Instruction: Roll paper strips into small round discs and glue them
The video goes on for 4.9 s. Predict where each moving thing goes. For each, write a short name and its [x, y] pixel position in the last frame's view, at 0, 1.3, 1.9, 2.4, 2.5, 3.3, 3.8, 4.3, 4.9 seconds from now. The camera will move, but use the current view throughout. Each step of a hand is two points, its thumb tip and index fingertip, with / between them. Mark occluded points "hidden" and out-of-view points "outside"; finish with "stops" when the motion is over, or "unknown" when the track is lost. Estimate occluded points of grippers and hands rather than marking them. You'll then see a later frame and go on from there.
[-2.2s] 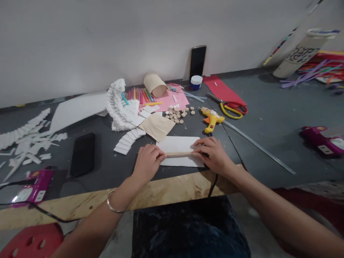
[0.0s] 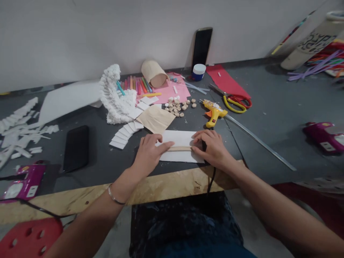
beige folded paper strip: [179, 148] [179, 162] [183, 153] [180, 147] [179, 147] [177, 148] [176, 148] [177, 149] [172, 150]
left hand: [164, 147]/[171, 144] [188, 171]/[181, 149] [178, 156]/[175, 152] [179, 150]/[178, 152] [178, 148]/[177, 151] [171, 147]/[172, 149] [167, 148]/[168, 149] [168, 151]/[168, 152] [162, 153]/[168, 152]
right hand: [194, 147]/[195, 144] [183, 171]/[180, 150] [191, 148]/[194, 149] [183, 148]/[186, 151] [182, 147]/[186, 150] [186, 146]/[186, 147] [187, 146]/[186, 147] [191, 147]/[185, 148] [192, 149]/[175, 149]

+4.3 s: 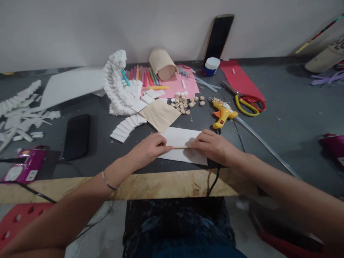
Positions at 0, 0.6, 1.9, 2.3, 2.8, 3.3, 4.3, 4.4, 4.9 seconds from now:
beige folded paper strip: [179, 148] [174, 148] [183, 146] [186, 147] [189, 147] [188, 148] [184, 141] [182, 139] [181, 136]
left hand: [170, 149]/[170, 150] [164, 150]/[170, 150] [194, 177]/[182, 146] [192, 171]/[184, 147] [188, 169]/[185, 147] [189, 167]/[183, 146] [173, 146]/[172, 146] [175, 144]/[174, 143] [178, 139]/[177, 139]
right hand: [195, 147]/[188, 148] [195, 149]/[177, 148] [194, 147]/[189, 147] [198, 147]/[196, 148] [205, 149]/[196, 146] [190, 173]/[192, 148] [191, 147]/[187, 137] [188, 140]/[183, 136] [188, 134]/[191, 140]

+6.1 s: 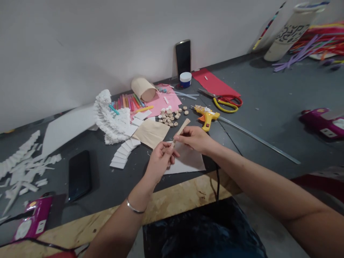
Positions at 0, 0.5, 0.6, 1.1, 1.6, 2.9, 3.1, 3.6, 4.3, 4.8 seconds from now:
beige folded paper strip: [180, 131] [182, 130] [181, 131] [180, 130] [180, 132] [175, 140] [178, 150] [177, 158] stops
left hand: [175, 146]/[171, 148] [171, 146]/[169, 146] [171, 148]/[170, 145] [171, 151]/[172, 154] [171, 150]/[169, 151] [164, 152]/[165, 150] [165, 159]/[167, 157] [164, 164]/[166, 164] stops
right hand: [173, 137]/[176, 139] [173, 139]/[176, 144] [173, 140]/[175, 145] [169, 143]/[172, 149] [168, 145]/[169, 147] [177, 141]/[175, 135] [186, 150]/[183, 146] [191, 152]/[187, 152] [192, 156]/[190, 157] [187, 154]/[187, 155]

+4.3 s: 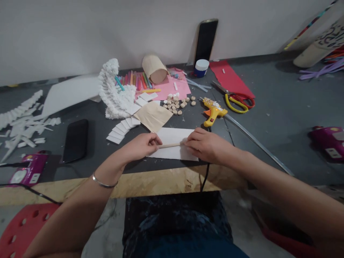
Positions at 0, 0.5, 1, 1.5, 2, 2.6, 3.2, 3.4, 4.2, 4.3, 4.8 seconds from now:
beige folded paper strip: [171, 145] [169, 146] [168, 132] [168, 128] [171, 126] [170, 124] [173, 123] [170, 128] stops
left hand: [159, 148]/[161, 146] [157, 148]/[161, 146] [154, 131]/[159, 133] [156, 123]/[162, 123] [157, 122]/[162, 121] [162, 122]/[166, 120] [163, 120]/[162, 121] [163, 121]/[163, 124] stops
right hand: [187, 146]/[185, 147] [183, 143]/[182, 144] [183, 133]/[176, 135] [181, 136]/[177, 137] [182, 131]/[177, 133] [174, 126]/[171, 125] [174, 124]/[171, 123] [171, 129]/[166, 129] [173, 128]/[169, 130] stops

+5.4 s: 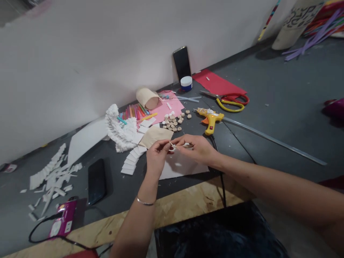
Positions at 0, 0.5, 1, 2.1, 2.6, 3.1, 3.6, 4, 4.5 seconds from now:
beige folded paper strip: [175, 145] [167, 131] [166, 134] [168, 135] [169, 134] stops
left hand: [171, 143]/[171, 142] [164, 130]/[167, 131] [162, 131]/[165, 131] [167, 134]/[167, 134] [167, 133]/[169, 136] [169, 134]/[168, 135] [170, 133]/[170, 130] [169, 133]/[168, 134] [169, 134]/[171, 133]
right hand: [179, 148]/[176, 149] [169, 134]/[169, 137] [169, 136]/[167, 138] [172, 136]/[171, 138] [173, 136]/[171, 138] stops

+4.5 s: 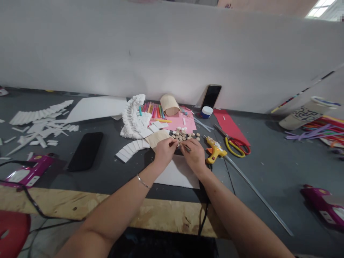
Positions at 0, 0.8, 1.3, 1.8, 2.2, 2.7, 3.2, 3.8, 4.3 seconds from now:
left hand: [178, 143]/[180, 144] [180, 142]/[181, 142] [179, 142]/[178, 143] [180, 142]/[179, 142] [179, 141]/[177, 141] [177, 137]/[176, 138] [177, 139]/[177, 140] stops
right hand: [182, 144]/[179, 146] [182, 143]/[179, 143] [181, 144]/[178, 146] [180, 144]/[178, 145] [175, 149]/[172, 151] [181, 144]/[178, 144] stops

